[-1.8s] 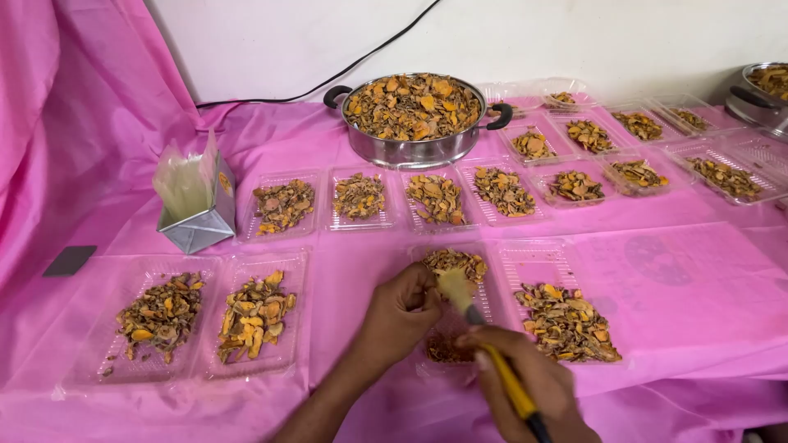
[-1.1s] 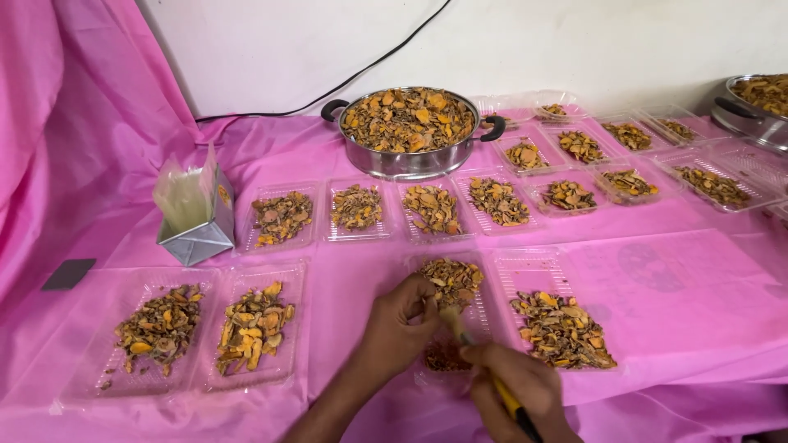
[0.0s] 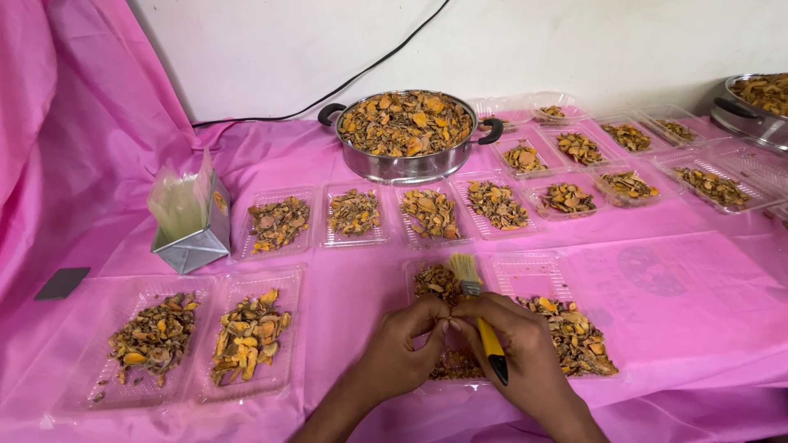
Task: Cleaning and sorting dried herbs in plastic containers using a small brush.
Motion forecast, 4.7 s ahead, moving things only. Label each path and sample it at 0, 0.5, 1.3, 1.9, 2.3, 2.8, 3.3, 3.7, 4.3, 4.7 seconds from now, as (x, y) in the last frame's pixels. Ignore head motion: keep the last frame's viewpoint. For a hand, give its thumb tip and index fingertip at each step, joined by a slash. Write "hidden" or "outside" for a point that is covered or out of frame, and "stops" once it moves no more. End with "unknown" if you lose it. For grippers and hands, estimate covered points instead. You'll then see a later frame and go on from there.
small paintbrush with yellow and black handle: (480, 317) (492, 362) (545, 344) (485, 330) (459, 327) (462, 325) (471, 318) (451, 325) (502, 321) (502, 324)
left hand: (447, 323)/(447, 332) (438, 318)/(439, 323) (416, 315)/(425, 297) (413, 322)/(424, 311) (431, 324)/(436, 308) (422, 319)/(431, 308) (417, 322)/(431, 306) (421, 319)/(438, 307) (450, 337)/(452, 342) (451, 344)/(457, 342)
right hand: (459, 322)/(453, 316) (483, 370)/(470, 345) (529, 345)/(511, 324) (488, 364)/(446, 362) (436, 376)/(427, 380) (444, 372)/(441, 377) (446, 365)/(446, 367) (445, 374)/(429, 382) (463, 352)/(454, 346) (461, 353)/(454, 344)

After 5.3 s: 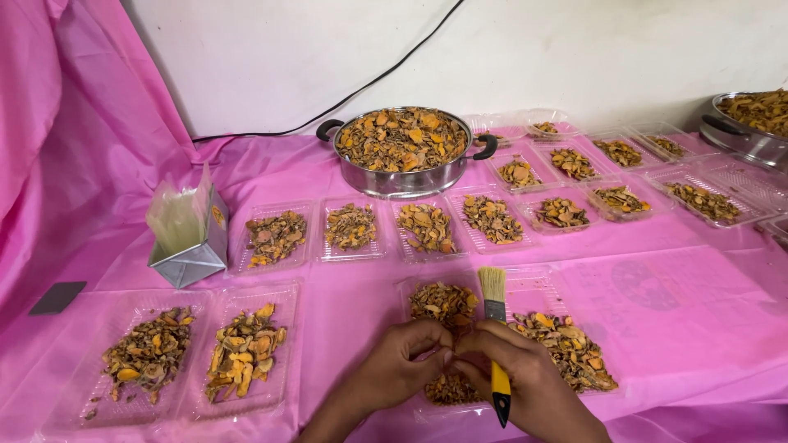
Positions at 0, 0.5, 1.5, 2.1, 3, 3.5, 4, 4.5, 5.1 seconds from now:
small paintbrush with yellow and black handle: (497, 346) (493, 338) (486, 380) (489, 329) (484, 343) (482, 342) (483, 348) (481, 345) (484, 397)
left hand: (451, 355)/(450, 358) (452, 350)/(449, 359) (426, 320)/(421, 334) (435, 332)/(433, 340) (448, 345)/(454, 351) (448, 342)/(454, 349) (448, 350)/(447, 357) (443, 361)/(438, 363) (435, 351)/(441, 349)
right hand: (453, 369)/(452, 355) (456, 360)/(447, 347) (478, 380)/(465, 360) (467, 334)/(453, 317) (461, 375)/(455, 341) (464, 426)/(455, 340) (451, 366)/(449, 344) (448, 367)/(444, 346) (470, 397)/(469, 403)

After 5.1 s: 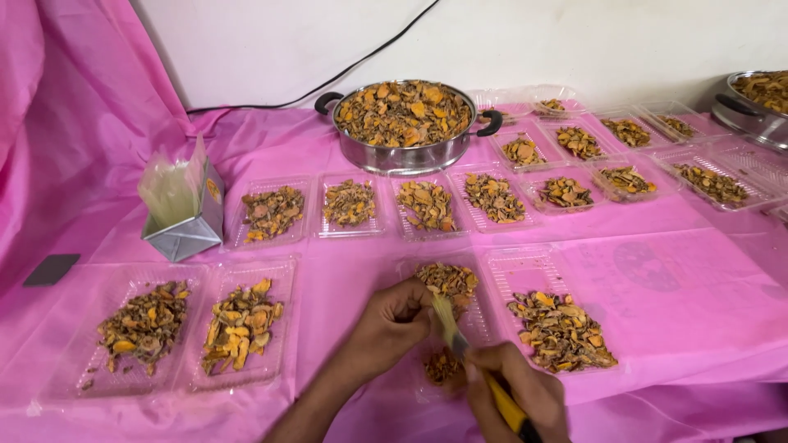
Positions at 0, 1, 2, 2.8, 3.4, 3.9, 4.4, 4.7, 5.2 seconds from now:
small paintbrush with yellow and black handle: (480, 372) (572, 336) (494, 318) (502, 316) (490, 354) (514, 356) (478, 308) (470, 301) (501, 329)
left hand: (432, 326)/(438, 323) (410, 295)/(417, 298) (426, 308)/(433, 309) (433, 327)/(431, 328) (426, 311)/(422, 317) (427, 314)/(423, 322) (435, 312)/(440, 318) (439, 317)/(439, 323) (424, 319)/(420, 322)
right hand: (466, 371)/(465, 377) (550, 327)/(542, 315) (463, 345)/(449, 339) (465, 331)/(454, 283) (499, 363)/(480, 341) (511, 344)/(491, 337) (454, 316)/(444, 307) (448, 309)/(442, 303) (494, 347)/(496, 309)

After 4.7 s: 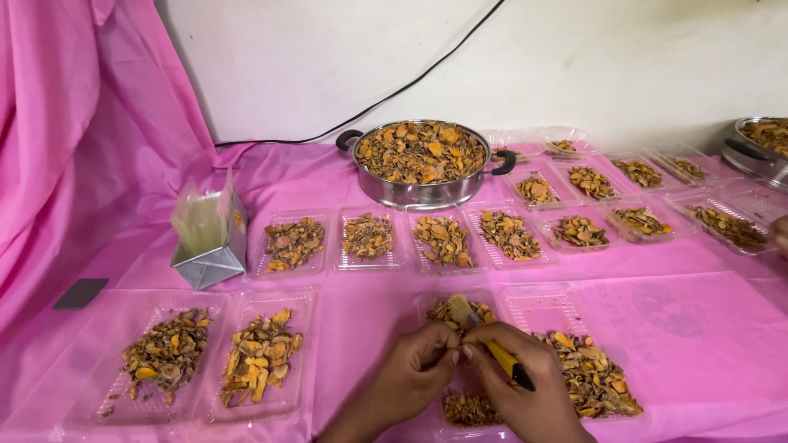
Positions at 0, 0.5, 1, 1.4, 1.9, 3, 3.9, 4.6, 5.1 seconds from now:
small paintbrush with yellow and black handle: (492, 343) (525, 374) (523, 389) (578, 378) (533, 395) (535, 400) (496, 377) (496, 371) (523, 332)
left hand: (461, 358)/(461, 365) (445, 360)/(443, 363) (446, 350)/(449, 354) (437, 332)/(436, 345) (432, 336)/(441, 323) (432, 338)/(441, 327) (433, 335)/(437, 342) (434, 333)/(437, 344) (472, 349)/(478, 353)
right hand: (470, 351)/(464, 344) (519, 392)/(521, 353) (509, 403)/(496, 374) (555, 378)/(541, 353) (516, 405)/(514, 391) (506, 406)/(517, 417) (476, 415)/(462, 416) (480, 414)/(489, 420) (483, 350)/(482, 348)

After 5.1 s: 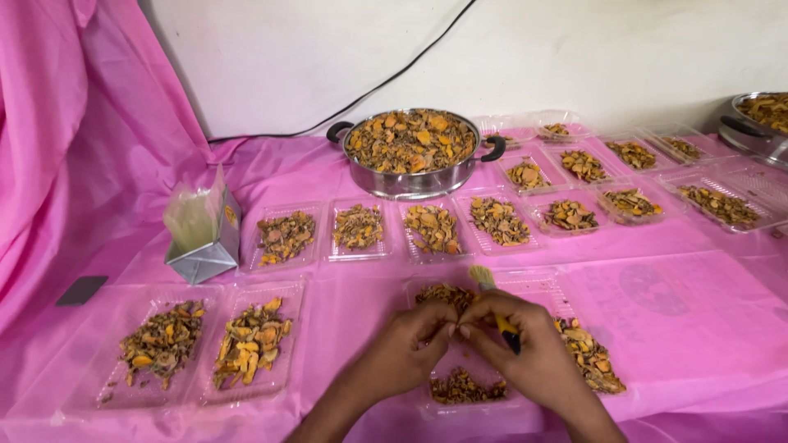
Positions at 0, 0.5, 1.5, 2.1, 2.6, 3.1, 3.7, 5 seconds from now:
small paintbrush with yellow and black handle: (499, 313) (505, 333) (529, 353) (528, 380) (512, 372) (510, 368) (473, 320) (525, 368)
left hand: (451, 330)/(457, 335) (442, 338)/(442, 344) (435, 329)/(435, 340) (436, 333)/(439, 338) (436, 332)/(441, 339) (434, 331)/(437, 337) (440, 332)/(447, 329) (432, 323)/(428, 324)
right hand: (461, 331)/(459, 329) (480, 331)/(459, 332) (535, 344)/(501, 352) (505, 376)/(495, 382) (510, 361)/(490, 361) (503, 356)/(486, 351) (465, 344)/(446, 328) (514, 370)/(503, 362)

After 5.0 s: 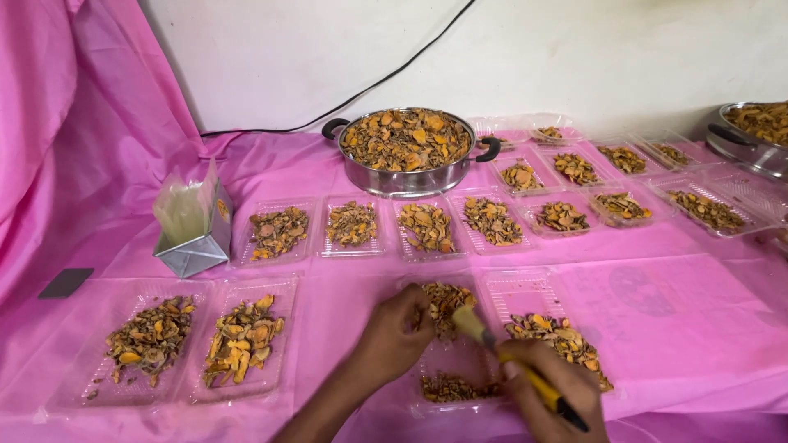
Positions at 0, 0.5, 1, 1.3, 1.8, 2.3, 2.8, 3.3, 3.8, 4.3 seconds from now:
small paintbrush with yellow and black handle: (517, 367) (509, 342) (467, 341) (486, 341) (461, 346) (501, 330) (504, 321) (493, 340) (493, 340) (489, 330)
left hand: (425, 321)/(422, 322) (412, 329)/(423, 326) (413, 329)/(418, 331) (411, 330)/(413, 334) (409, 324)/(424, 324) (408, 326)/(417, 331) stops
right hand: (506, 368)/(495, 361) (535, 387)/(462, 373) (469, 385)/(449, 394) (456, 388)/(440, 385) (489, 390)/(444, 400) (526, 376)/(473, 375) (505, 365)/(476, 371) (530, 377)/(494, 391) (529, 381)/(485, 386) (522, 371)/(482, 380)

